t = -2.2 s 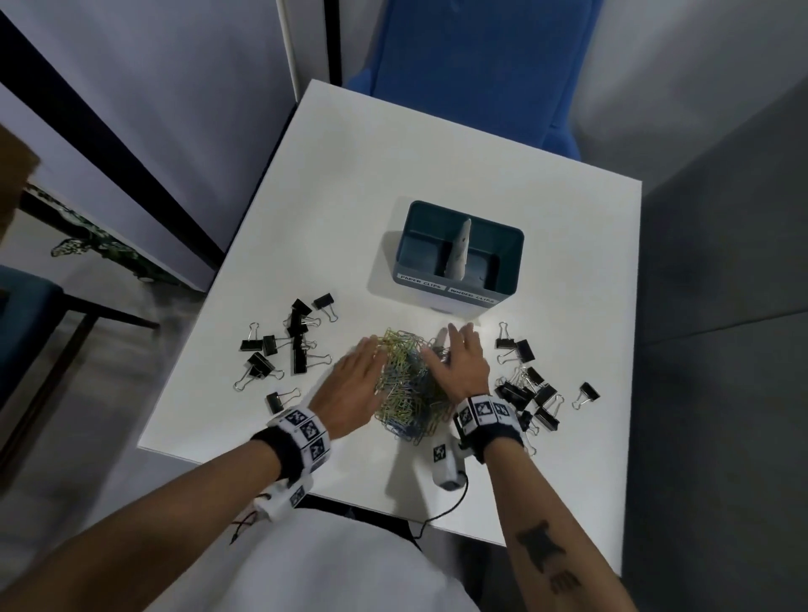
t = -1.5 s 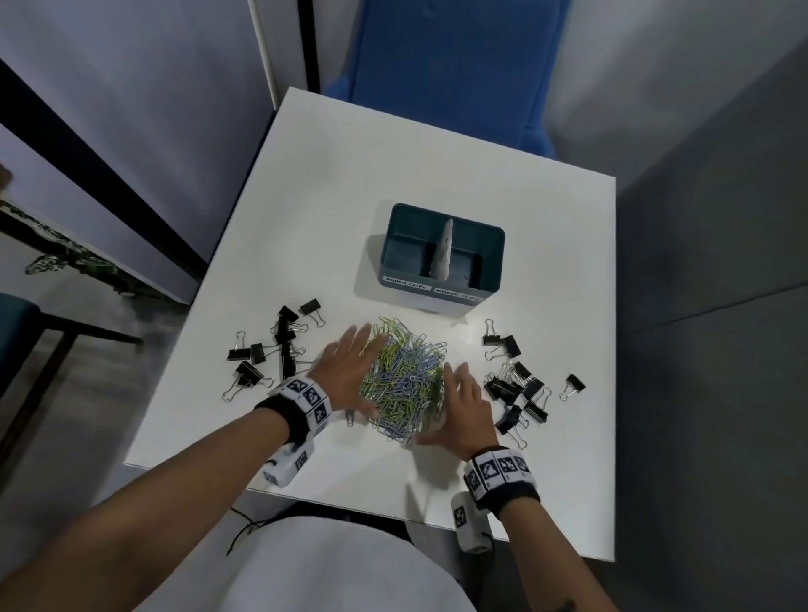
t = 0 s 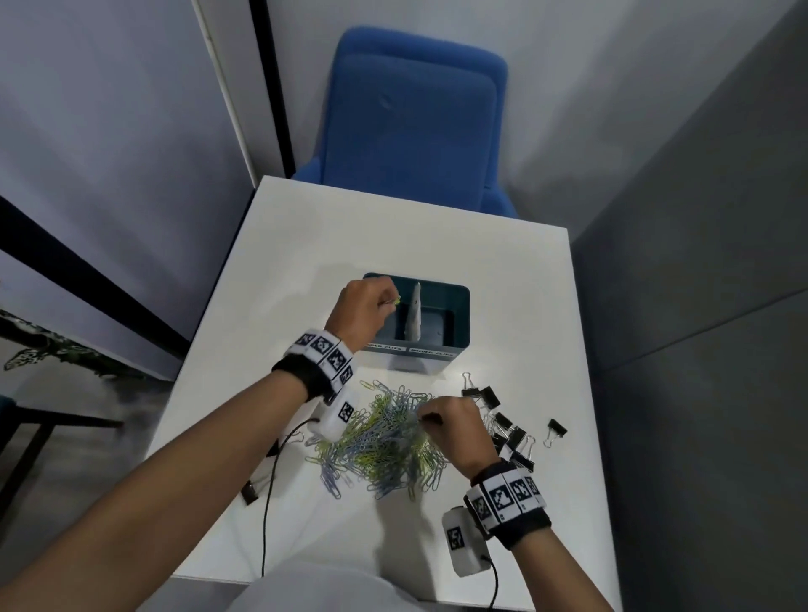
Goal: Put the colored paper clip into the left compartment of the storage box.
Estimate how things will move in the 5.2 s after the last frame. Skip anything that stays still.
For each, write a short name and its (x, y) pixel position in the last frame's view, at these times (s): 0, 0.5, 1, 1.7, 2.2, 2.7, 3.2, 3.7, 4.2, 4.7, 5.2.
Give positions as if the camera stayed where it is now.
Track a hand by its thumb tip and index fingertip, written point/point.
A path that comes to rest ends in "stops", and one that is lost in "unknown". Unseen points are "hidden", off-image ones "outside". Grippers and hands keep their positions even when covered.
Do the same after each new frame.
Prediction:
pile of colored paper clips: (381, 439) (381, 439) (400, 444) (392, 450) (383, 447) (383, 447) (392, 443) (382, 452) (390, 454) (381, 455) (381, 455)
left hand: (390, 310)/(393, 306) (340, 421)/(350, 395) (383, 451)/(390, 401) (372, 425)/(378, 428) (386, 355)/(391, 349) (362, 333)/(368, 327) (377, 446)/(374, 398) (366, 469)/(358, 415) (353, 453)/(371, 441) (388, 371)/(396, 364) (363, 329)/(374, 327)
right hand: (425, 421)/(418, 429) (421, 300)/(413, 297) (409, 411)/(409, 383) (418, 432)/(406, 424) (437, 432)/(435, 446) (417, 334)/(409, 339) (406, 371)/(396, 361) (393, 467)/(393, 411) (414, 447)/(403, 437) (423, 438)/(415, 432) (411, 330)/(406, 325)

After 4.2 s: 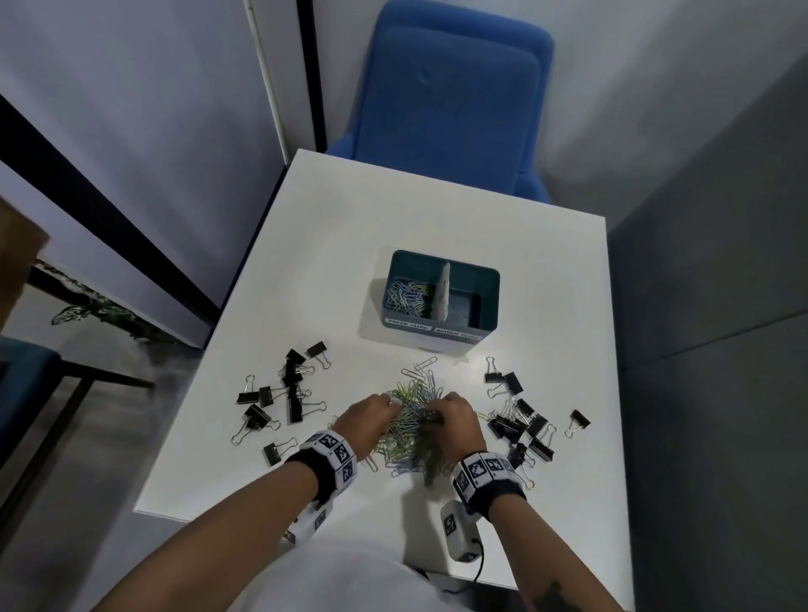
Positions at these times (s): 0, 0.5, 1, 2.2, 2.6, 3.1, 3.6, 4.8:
left hand: (374, 426)/(392, 416) (415, 347)/(423, 340) (392, 305)/(402, 303) (351, 439)/(373, 397) (376, 459)/(383, 411) (381, 438)/(391, 411) (400, 388)/(400, 390) (358, 465)/(355, 408)
right hand: (434, 425)/(423, 415) (445, 416)/(436, 410) (441, 308)/(436, 302) (437, 439)/(453, 419) (438, 458)/(453, 429) (424, 449)/(429, 419) (440, 428)/(436, 419) (414, 387)/(415, 351)

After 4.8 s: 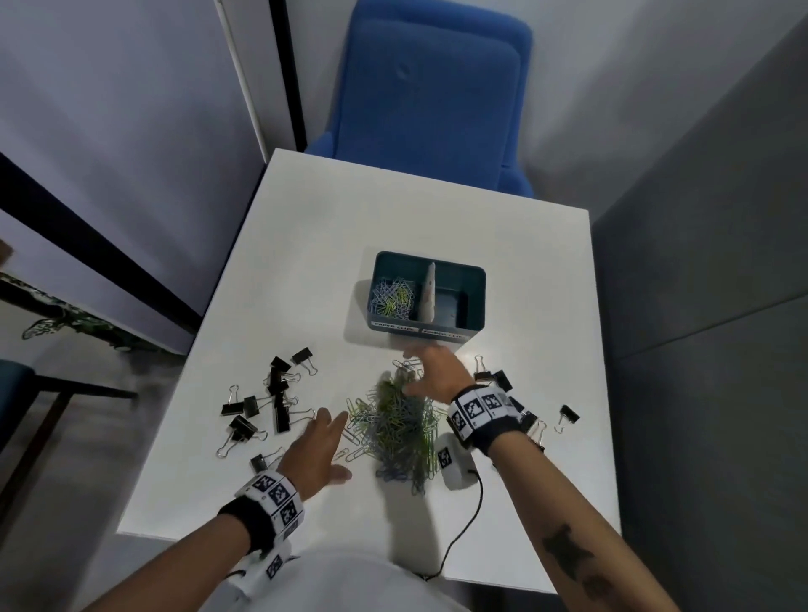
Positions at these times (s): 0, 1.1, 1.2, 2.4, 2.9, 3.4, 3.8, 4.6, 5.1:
left hand: (349, 473)/(344, 414) (368, 411)/(368, 408) (374, 394)/(373, 393) (341, 466)/(339, 408) (387, 456)/(385, 409) (365, 424)/(374, 423) (393, 318)/(395, 318) (385, 411)/(383, 367) (369, 437)/(396, 411)
right hand: (403, 391)/(403, 354) (429, 426)/(424, 426) (436, 426)/(428, 428) (442, 430)/(444, 382) (402, 475)/(412, 416) (431, 443)/(425, 443) (447, 429)/(437, 425) (415, 337)/(422, 321) (414, 463)/(416, 426)

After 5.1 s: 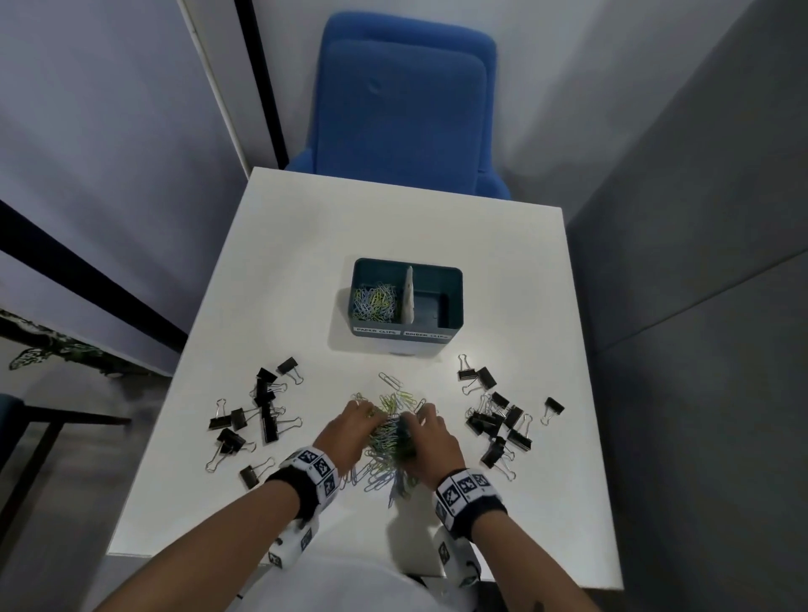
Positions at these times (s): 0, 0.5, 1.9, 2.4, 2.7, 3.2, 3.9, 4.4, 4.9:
pile of colored paper clips: (390, 435) (378, 447) (380, 444) (382, 442) (385, 443) (380, 438) (378, 438) (378, 438) (389, 440)
left hand: (357, 441)/(383, 414) (358, 409)/(365, 410) (338, 488)/(333, 417) (365, 465)/(363, 417) (370, 466)/(377, 416) (354, 426)/(356, 427) (379, 305)/(383, 288) (368, 406)/(368, 381) (374, 448)/(392, 402)
right hand: (402, 464)/(403, 427) (412, 436)/(413, 438) (419, 448)/(415, 399) (396, 463)/(399, 423) (393, 461)/(397, 425) (412, 437)/(410, 435) (410, 373)/(408, 370) (391, 320)/(397, 317) (401, 459)/(406, 413)

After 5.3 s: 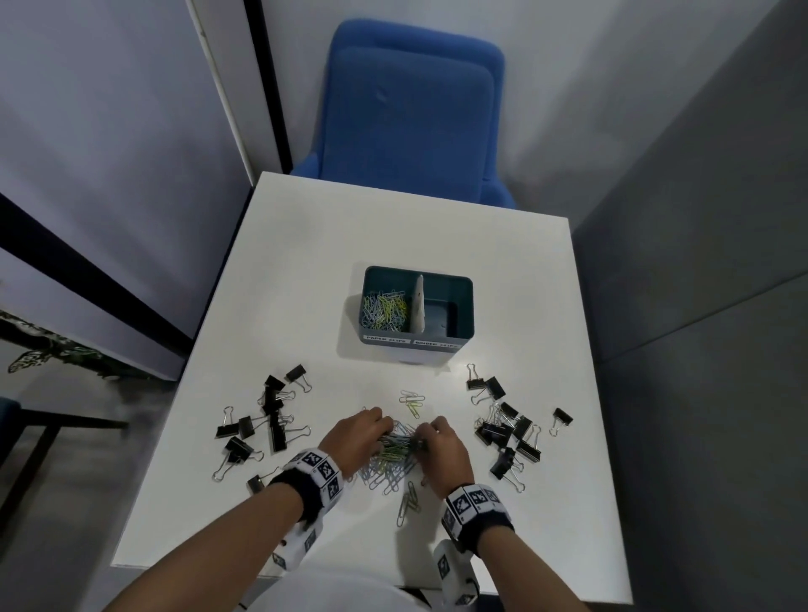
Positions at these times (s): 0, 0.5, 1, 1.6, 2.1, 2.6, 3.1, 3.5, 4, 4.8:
left hand: (379, 443)/(386, 429) (390, 381)/(391, 383) (384, 286)/(380, 277) (385, 450)/(377, 403) (350, 470)/(353, 425) (377, 471)/(373, 424) (354, 453)/(361, 447) (373, 406)/(372, 408) (395, 296)/(394, 290) (381, 435)/(382, 395)
right hand: (417, 451)/(416, 442) (432, 455)/(428, 452) (434, 376)/(428, 378) (414, 412)/(410, 370) (415, 481)/(415, 421) (394, 481)/(399, 425) (415, 450)/(410, 447) (431, 450)/(425, 455) (427, 400)/(422, 399) (404, 391)/(407, 365)

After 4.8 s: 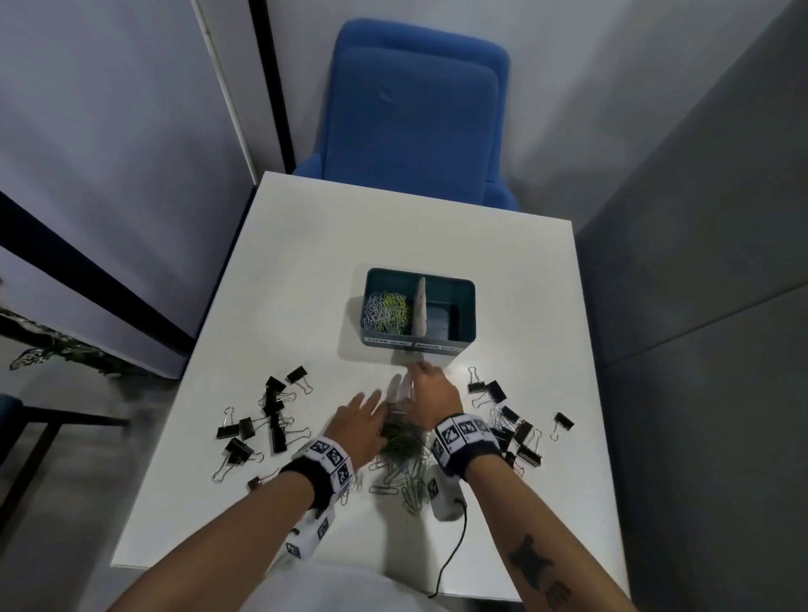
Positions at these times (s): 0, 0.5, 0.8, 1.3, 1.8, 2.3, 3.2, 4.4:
pile of colored paper clips: (400, 452) (384, 450) (391, 451) (397, 441) (398, 449) (398, 449) (405, 455) (396, 459)
left hand: (381, 438)/(383, 398) (354, 505)/(350, 429) (360, 466)/(369, 413) (364, 449)/(373, 441) (375, 403)/(374, 409) (390, 304)/(391, 289) (385, 468)/(386, 420) (372, 476)/(369, 459)
right hand: (404, 394)/(408, 368) (402, 483)/(406, 426) (418, 476)/(420, 423) (414, 449)/(413, 435) (438, 450)/(434, 461) (432, 382)/(434, 375) (410, 430)/(421, 395) (410, 476)/(416, 457)

